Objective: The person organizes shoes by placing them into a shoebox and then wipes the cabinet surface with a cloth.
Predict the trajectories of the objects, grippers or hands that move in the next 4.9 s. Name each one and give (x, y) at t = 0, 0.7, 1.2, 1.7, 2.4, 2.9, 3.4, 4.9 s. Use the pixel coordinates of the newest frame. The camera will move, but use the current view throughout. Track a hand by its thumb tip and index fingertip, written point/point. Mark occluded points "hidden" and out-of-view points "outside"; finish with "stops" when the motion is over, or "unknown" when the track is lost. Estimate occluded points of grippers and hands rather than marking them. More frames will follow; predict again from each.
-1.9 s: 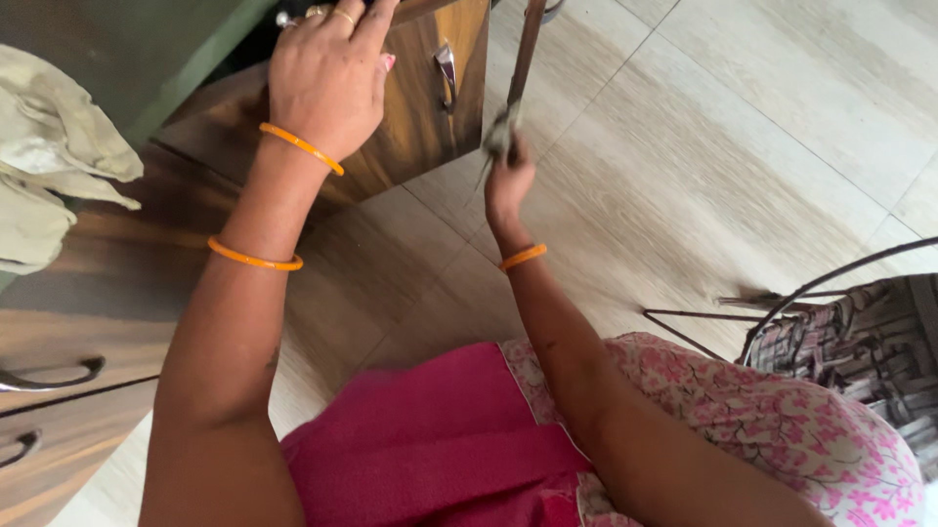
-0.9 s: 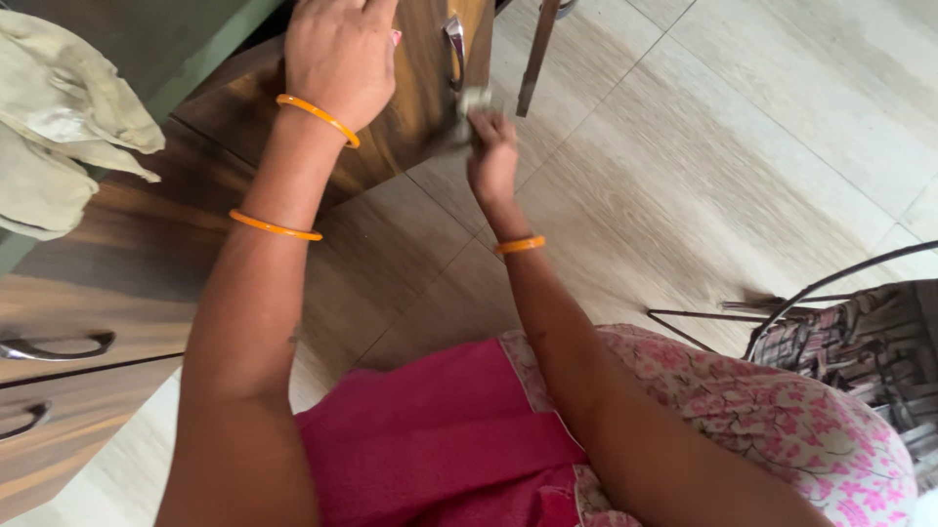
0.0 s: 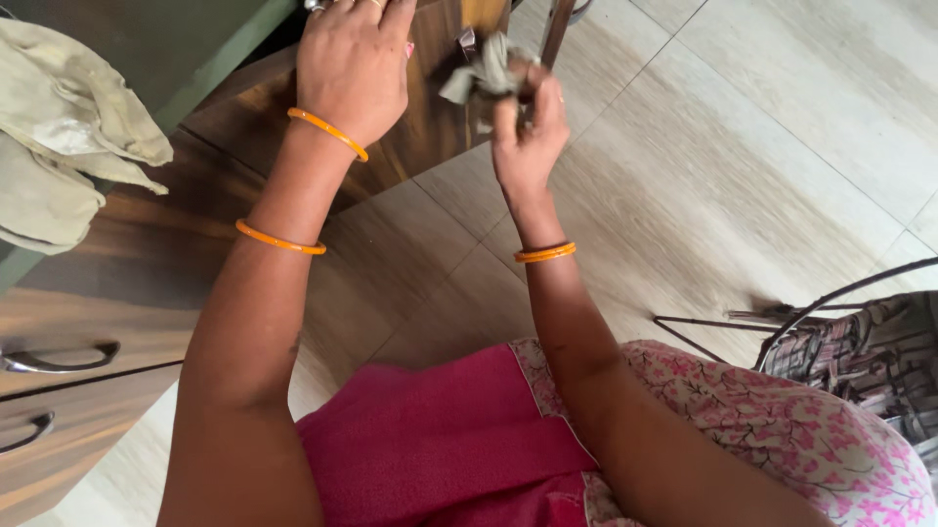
small grey-green wiping cloth: (487, 73) (472, 75) (472, 42) (503, 67) (523, 51) (541, 38) (517, 135) (510, 143)
wood-grain cabinet door with metal handle: (381, 94) (374, 89) (375, 94) (378, 96) (381, 96) (381, 97) (386, 109) (384, 128)
left hand: (409, 44)/outside (394, 34)/(387, 20) (397, 37)/(390, 31) (400, 38)/(392, 32) (402, 46)/(403, 24) (404, 60)/outside (419, 75)/(421, 11) (486, 74)/(478, 35)
right hand: (511, 99)/(510, 83) (480, 71)/(478, 52) (492, 61)/(490, 43) (501, 91)/(504, 73) (473, 36)/(468, 1) (572, 25)/outside (530, 110)/(534, 100) (503, 148)/(502, 138)

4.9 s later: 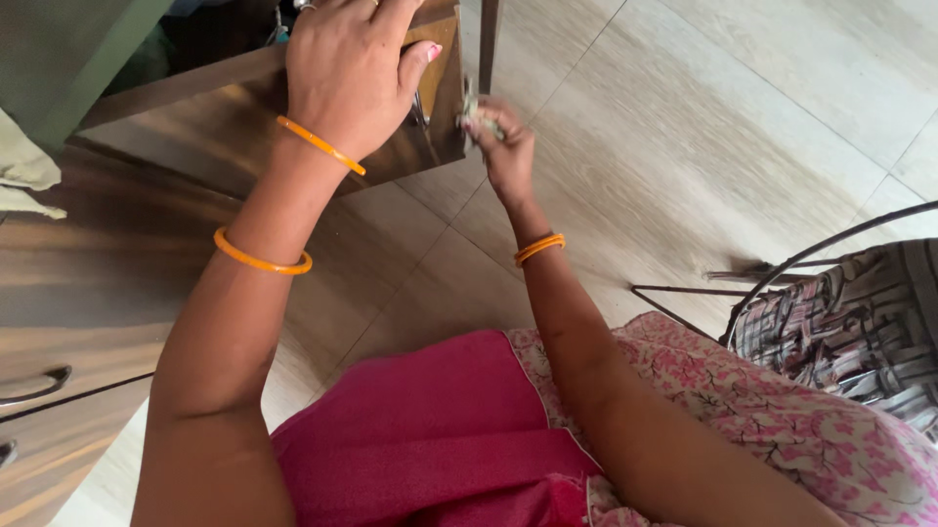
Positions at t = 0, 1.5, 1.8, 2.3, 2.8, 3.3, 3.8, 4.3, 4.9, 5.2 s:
small grey-green wiping cloth: (476, 120) (376, 55) (322, 43) (195, 73) (136, 102) (292, 50) (161, 74) (217, 57) (409, 9) outside
wood-grain cabinet door with metal handle: (322, 117) (298, 131) (310, 115) (302, 116) (299, 117) (307, 114) (306, 115) (313, 116) (329, 114) (324, 102)
left hand: (429, 50)/(414, 6) (364, 68)/(344, 9) (305, 70)/outside (200, 119)/(182, 64) (173, 149)/(141, 136) (272, 124)/(252, 72) (193, 131)/(148, 98) (198, 89)/(180, 59) (412, 56)/outside (469, 26)/outside
right hand: (469, 125)/(467, 116) (401, 120)/(411, 83) (395, 53)/outside (413, 39)/outside (419, 36)/(414, 2) (419, 31)/outside (412, 36)/outside (418, 41)/outside (469, 59)/outside (465, 73)/(468, 9)

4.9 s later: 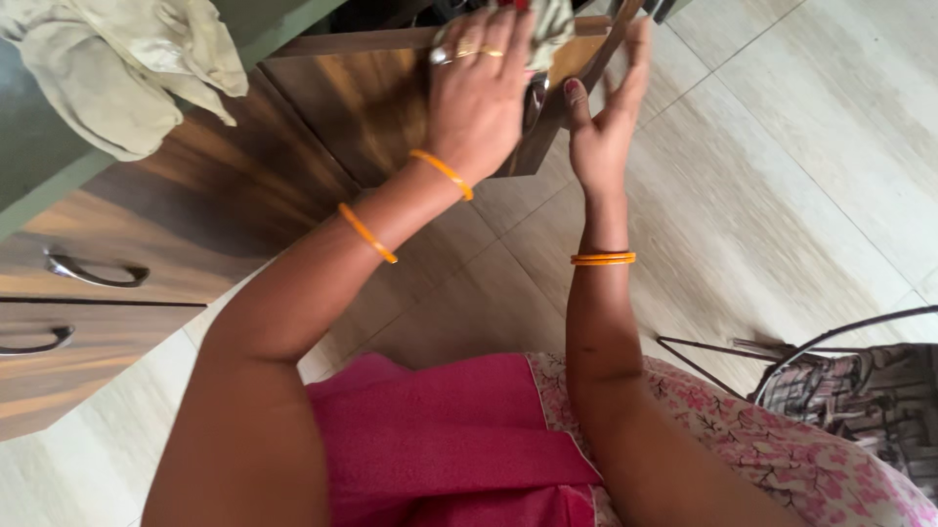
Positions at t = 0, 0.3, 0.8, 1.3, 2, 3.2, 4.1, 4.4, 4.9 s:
small grey-green wiping cloth: (542, 29) (620, 22) (503, 43) (339, 88) (418, 192) (365, 177) (467, 173) (461, 165) (448, 148)
left hand: (530, 71)/(522, 6) (586, 56)/outside (482, 77)/(494, 38) (362, 122)/(331, 88) (418, 194)/(406, 186) (395, 179)/(363, 168) (455, 168)/(458, 163) (551, 166)/(546, 153) (448, 164)/(421, 147)
right hand: (571, 86)/(638, 23) (559, 98)/(578, 43) (563, 97)/(594, 33) (558, 85)/(592, 27) (552, 88)/(580, 33) (546, 87)/(582, 42) (533, 93)/(564, 51) (535, 99)/(558, 59) (536, 100)/(547, 68)

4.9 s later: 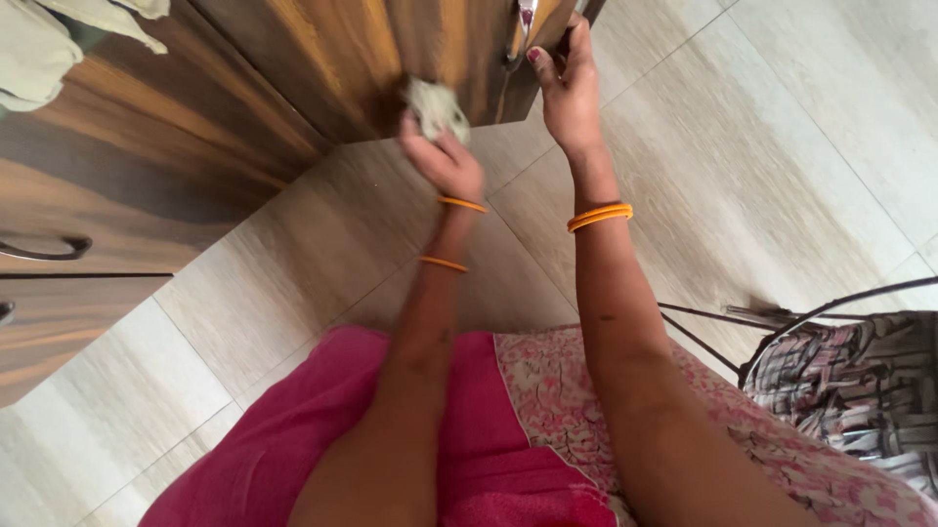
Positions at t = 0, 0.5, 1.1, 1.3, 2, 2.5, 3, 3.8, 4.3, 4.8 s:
small grey-green wiping cloth: (435, 108) (391, 53) (428, 165) (443, 118) (392, 96) (430, 160) (301, 46) (433, 157) outside (453, 68)
wood-grain cabinet door with metal handle: (403, 62) (402, 55) (405, 61) (403, 63) (414, 56) (411, 58) (416, 62) (417, 57) (418, 52) (411, 44)
left hand: (436, 127)/(406, 108) (426, 63)/(437, 49) (448, 180)/(450, 175) (452, 130)/(453, 127) (394, 102)/(401, 91) (440, 163)/(444, 154) (309, 65)/(302, 38) (450, 164)/(457, 149) outside (511, 68)/(516, 62)
right hand: (534, 54)/(547, 16) (550, 51)/(570, 7) (545, 50)/(567, 5) (541, 52)/(560, 9) (550, 49)/(574, 1) (543, 50)/(565, 6) (553, 55)/(577, 6) (545, 58)/(566, 15) stops

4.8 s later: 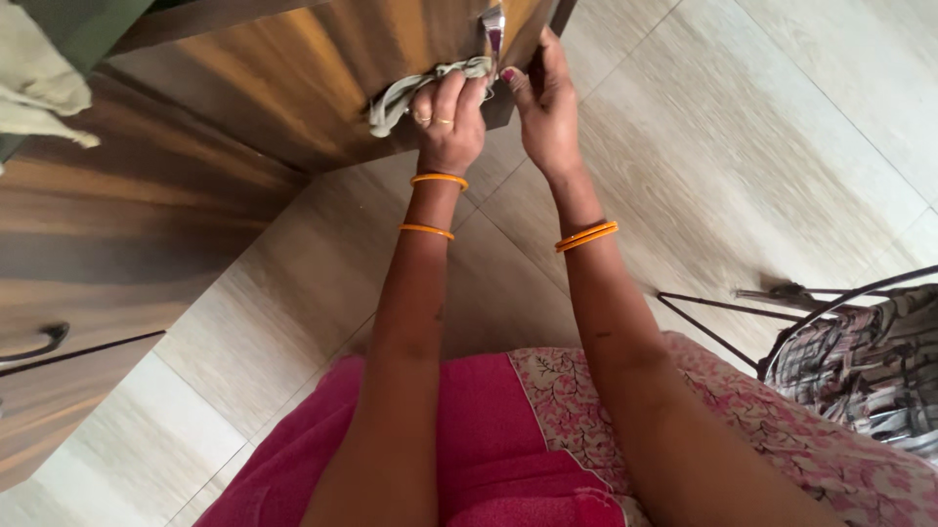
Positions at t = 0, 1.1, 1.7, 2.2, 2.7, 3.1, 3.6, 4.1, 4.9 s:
small grey-green wiping cloth: (418, 91) (435, 174) (602, 92) (579, 52) (534, 70) (542, 126) (544, 39) (565, 47) (544, 92)
wood-grain cabinet door with metal handle: (366, 79) (350, 79) (363, 113) (363, 113) (361, 99) (365, 96) (359, 98) (350, 91) (358, 90)
left hand: (478, 81)/(483, 76) (458, 174)/(456, 171) (589, 91)/(589, 63) (474, 55)/outside (448, 19)/outside (438, 23)/outside (427, 30)/outside (412, 31)/outside (418, 35)/outside
right hand: (508, 74)/(530, 19) (505, 81)/(511, 33) (598, 121)/(623, 66) (582, 52)/(606, 8) (518, 96)/(520, 70) (540, 116)/(546, 111) (536, 49)/(545, 33) (558, 76)/(583, 50) (557, 95)/(554, 76)

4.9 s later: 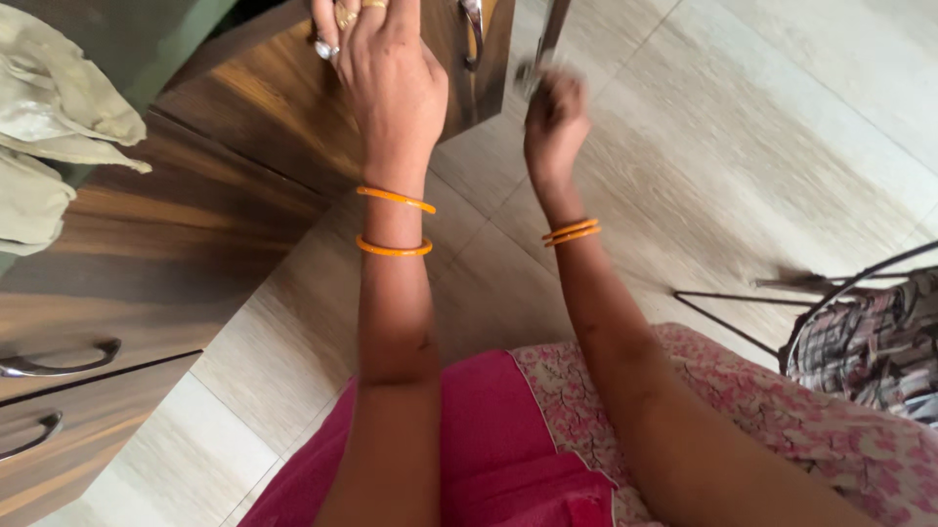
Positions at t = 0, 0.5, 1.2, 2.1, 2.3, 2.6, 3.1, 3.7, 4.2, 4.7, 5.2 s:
small grey-green wiping cloth: (533, 85) (483, 21) (518, 33) (519, 54) (489, 22) (484, 110) (499, 70) (506, 145) (534, 163) (571, 128) (546, 92)
wood-grain cabinet door with metal handle: (359, 88) (354, 84) (354, 87) (351, 85) (357, 87) (354, 95) (356, 86) (367, 88) (361, 107) stops
left hand: (409, 36)/outside (406, 30)/outside (400, 31)/outside (405, 32)/outside (408, 32)/(415, 0) (410, 33)/(411, 20) (410, 34)/outside (410, 32)/outside (518, 146)/(551, 86) (557, 129)/(562, 92) (560, 111)/(568, 101)
right hand: (546, 88)/(541, 69) (490, 42)/(496, 0) (532, 72)/(527, 32) (535, 66)/(538, 43) (506, 32)/(507, 2) (496, 117)/(476, 99) (514, 59)/(508, 44) (514, 153)/(517, 134) (523, 170)/(523, 164) (584, 103)/(591, 71) (550, 125)/(554, 96)

